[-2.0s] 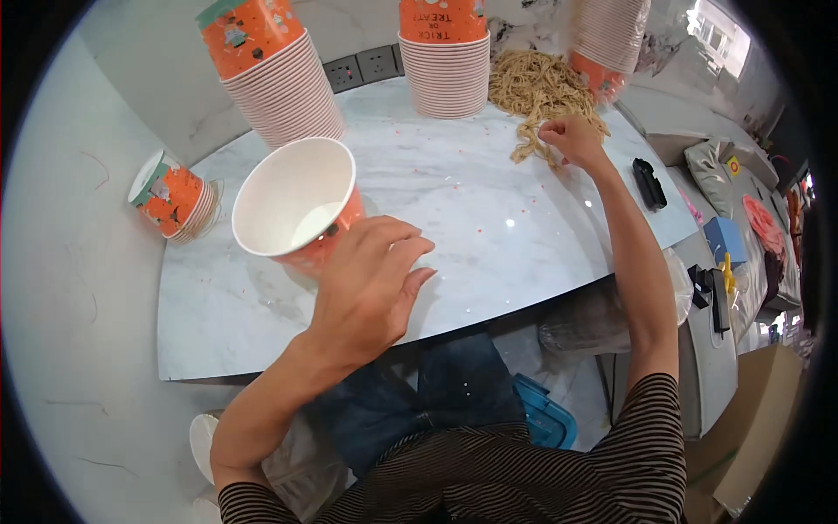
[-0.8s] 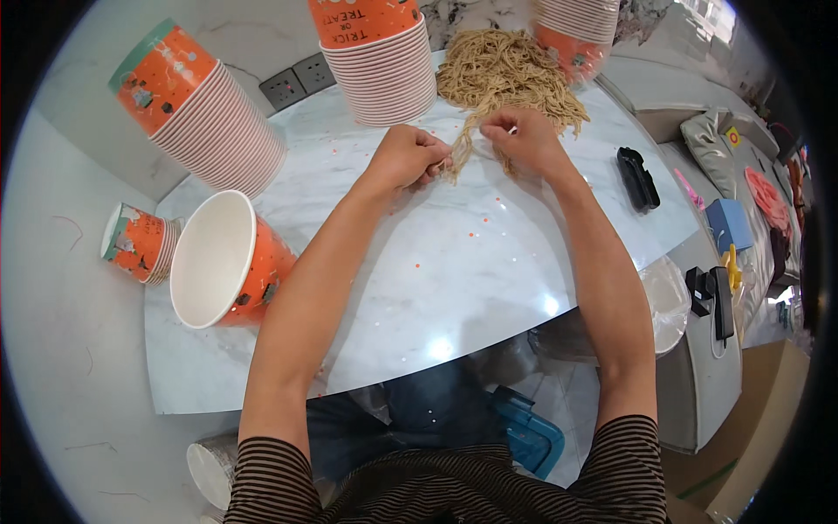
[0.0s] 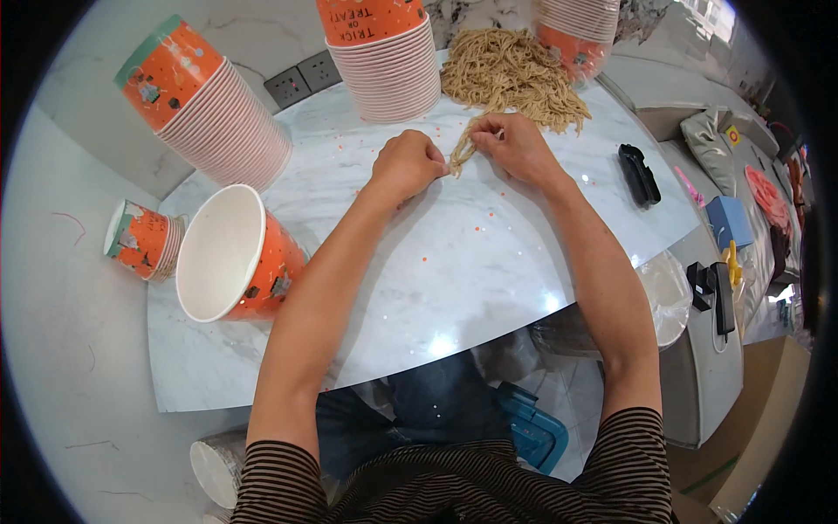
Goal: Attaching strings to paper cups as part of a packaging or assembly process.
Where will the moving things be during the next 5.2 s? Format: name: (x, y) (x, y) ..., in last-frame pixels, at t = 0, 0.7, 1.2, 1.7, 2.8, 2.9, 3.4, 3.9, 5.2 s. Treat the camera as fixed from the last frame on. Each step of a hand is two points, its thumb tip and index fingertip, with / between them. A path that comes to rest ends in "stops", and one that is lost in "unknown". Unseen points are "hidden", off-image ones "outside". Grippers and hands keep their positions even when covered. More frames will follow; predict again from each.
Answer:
orange Halloween paper cup: (238, 257) (238, 257) (238, 257) (238, 257) (250, 266) (248, 266) (245, 270) (242, 274) (243, 293)
piece of twine string: hidden hidden (438, 261) (333, 346) (368, 266) (368, 266) (364, 266) (370, 258) (243, 289)
left hand: (443, 167)/(434, 160) (428, 162)/(430, 163) (386, 350)/(396, 352) (309, 372)/(310, 368) (261, 318)/(249, 289) (264, 318)/(251, 289) (271, 323)/(257, 289) (251, 315)/(250, 280) (206, 282)/(215, 283)
right hand: (475, 138)/(474, 137) (479, 124)/(470, 107) (464, 136)/(464, 124) (346, 295)/(334, 276) (309, 305)/(310, 301) (307, 307)/(306, 300) (298, 303)/(298, 300) (296, 298)/(297, 294) (267, 305)/(259, 275)

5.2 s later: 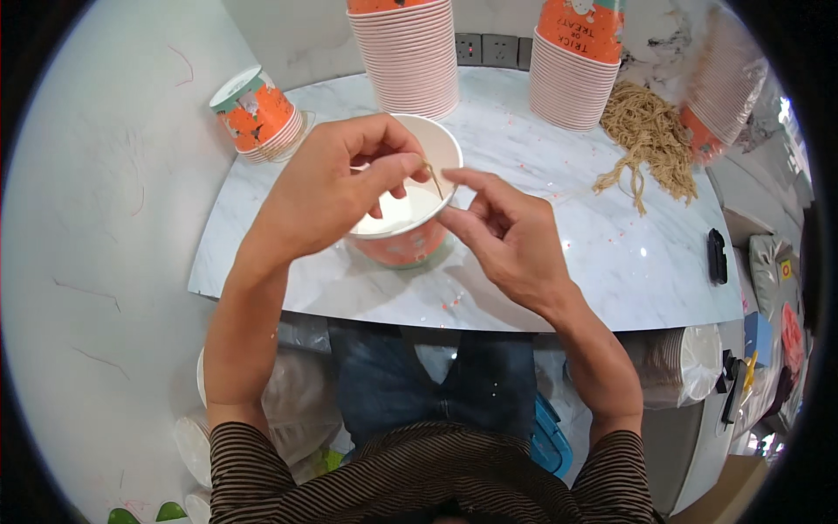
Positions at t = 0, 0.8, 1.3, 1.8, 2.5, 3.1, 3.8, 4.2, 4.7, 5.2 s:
orange Halloween paper cup: (403, 196) (390, 184) (377, 187) (370, 186) (361, 226) (342, 213) (361, 229) (361, 230) (350, 211) (352, 210)
piece of twine string: (437, 187) (540, 222) (492, 193) (460, 191) (467, 192) (457, 207) (448, 199) (463, 210) (455, 206) (455, 205)
left hand: (409, 160)/(411, 167) (468, 176)/(473, 172) (462, 192)/(458, 195) (452, 180)/(442, 190) (438, 202)/(443, 174) (437, 220)/(451, 193) (434, 195)/(433, 188) (438, 200)/(433, 188) (434, 202)/(438, 193) (436, 195)/(437, 187)
right hand: (450, 215)/(450, 185) (450, 211)/(456, 166) (526, 195)/(508, 197) (452, 221)/(450, 206) (458, 214)/(459, 216) (461, 212)/(458, 221) (453, 201)/(444, 206) (448, 212)/(446, 218) (455, 211)/(452, 209) (455, 212)/(454, 208)

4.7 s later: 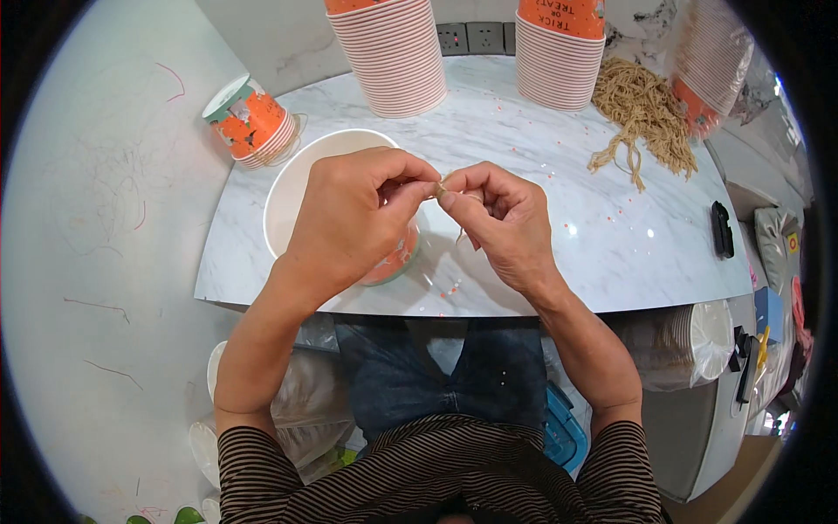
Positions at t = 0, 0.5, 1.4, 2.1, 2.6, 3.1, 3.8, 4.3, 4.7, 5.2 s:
orange Halloween paper cup: (340, 207) (342, 206) (351, 219) (354, 218) (353, 217) (349, 204) (354, 203) (358, 174) (355, 160) (381, 168)
piece of twine string: (443, 193) (443, 192) (448, 195) (439, 184) (457, 196) (467, 204) (449, 219) (486, 174) (438, 165) (434, 136)
left hand: (421, 190)/(425, 181) (422, 183)/(422, 176) (428, 184)/(427, 185) (416, 162)/(418, 148) (404, 168)/(415, 157) (428, 207)/(427, 197) (387, 221)/(394, 183) (298, 207)/(311, 191) (460, 250)/(463, 222) (368, 219)/(396, 195)
right hand: (442, 198)/(441, 196) (443, 199)/(442, 196) (444, 202)/(441, 191) (458, 196)/(452, 197) (483, 192)/(473, 186) (493, 199)/(484, 199) (484, 215)/(479, 216) (667, 159)/(657, 136) outside (538, 50)/(524, 55)

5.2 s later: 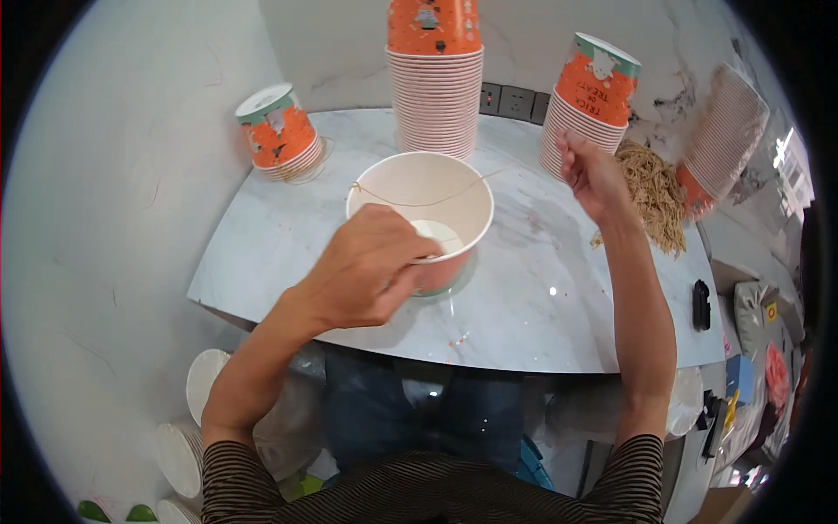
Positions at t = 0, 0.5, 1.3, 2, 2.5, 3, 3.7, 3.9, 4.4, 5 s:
orange Halloween paper cup: (422, 217) (424, 205) (423, 201) (423, 205) (423, 205) (424, 205) (425, 208) (426, 210) (434, 212) (439, 215)
piece of twine string: (461, 191) (469, 164) (466, 161) (476, 162) (478, 165) (473, 163) (471, 166) (471, 167) (473, 169) (469, 175)
left hand: (400, 263)/(434, 246) (444, 262)/(453, 223) (454, 252)/(476, 221) (468, 251)/(472, 231) (469, 256)/(479, 243) (449, 244)/(460, 212) (450, 255)/(461, 206) (451, 257)/(462, 209) (458, 260)/(469, 209) (463, 235)/(479, 219)
right hand: (572, 131)/(558, 132) (507, 237)/(501, 236) (504, 250)/(489, 232) (502, 254)/(493, 235) (496, 255)/(493, 238) (497, 242)/(494, 241) stops

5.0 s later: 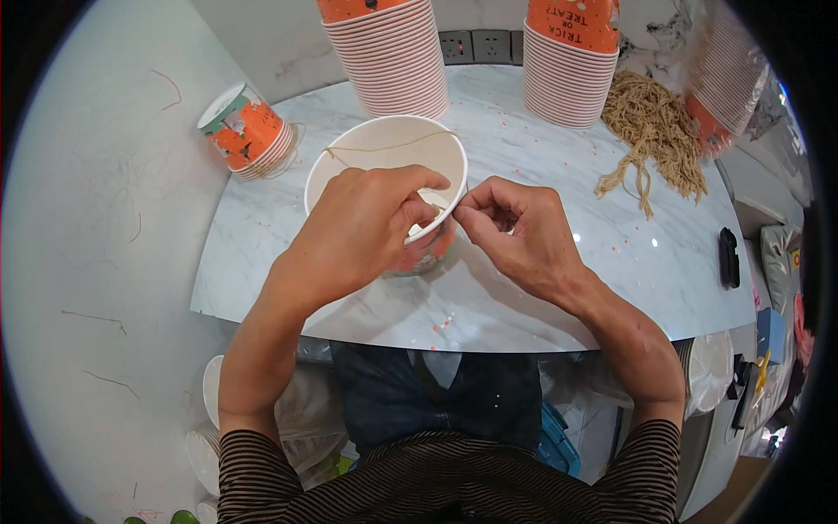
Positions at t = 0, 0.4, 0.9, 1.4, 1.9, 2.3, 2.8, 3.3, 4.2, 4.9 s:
orange Halloween paper cup: (389, 191) (388, 192) (374, 194) (394, 183) (403, 183) (398, 193) (402, 198) (407, 196) (371, 208) (388, 196)
piece of twine string: (422, 138) (421, 137) (407, 159) (440, 163) (457, 149) (442, 161) (444, 162) (454, 203) (428, 178) (433, 173)
left hand: (421, 209)/(440, 186) (426, 210)/(433, 207) (443, 196)/(451, 200) (422, 196)/(422, 196) (443, 226)/(439, 226) (437, 198)/(432, 215) (423, 190)/(422, 182) (420, 199)/(416, 166) (431, 247)/(438, 170) (427, 233)/(430, 208)
right hand: (467, 214)/(463, 213) (464, 215)/(460, 211) (458, 228)/(452, 216) (473, 228)/(473, 220) (496, 213)/(477, 212) (452, 231)/(456, 208) (465, 220)/(459, 207) (469, 231)/(460, 225) (453, 241)/(449, 236) (461, 223)/(459, 219)

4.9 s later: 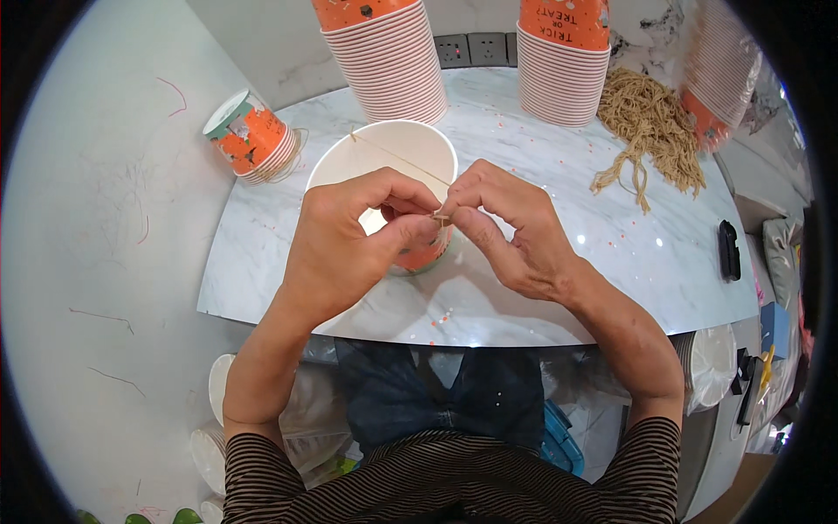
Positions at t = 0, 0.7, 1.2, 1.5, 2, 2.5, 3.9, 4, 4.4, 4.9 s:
orange Halloween paper cup: (385, 194) (390, 196) (392, 196) (392, 195) (390, 200) (398, 200) (399, 197) (399, 197) (414, 186) (418, 187)
piece of twine string: (427, 172) (430, 173) (431, 174) (431, 174) (428, 177) (435, 180) (439, 164) (438, 163) (453, 157) (458, 149)
left hand: (423, 228)/(426, 205) (431, 216)/(431, 201) (425, 207)/(423, 198) (421, 207)/(419, 196) (422, 212)/(419, 210) (440, 206)/(434, 216) (437, 214)/(434, 201) (439, 219)/(435, 205) (447, 214)/(439, 207) (428, 218)/(419, 218)
right hand: (455, 218)/(453, 215) (451, 222)/(447, 215) (453, 218)/(453, 213) (451, 219)/(451, 213) (452, 219)/(452, 213) (465, 214)/(454, 201) (474, 197)/(469, 197) (475, 194)/(472, 193) (481, 193)/(477, 193) (491, 194)/(490, 189)

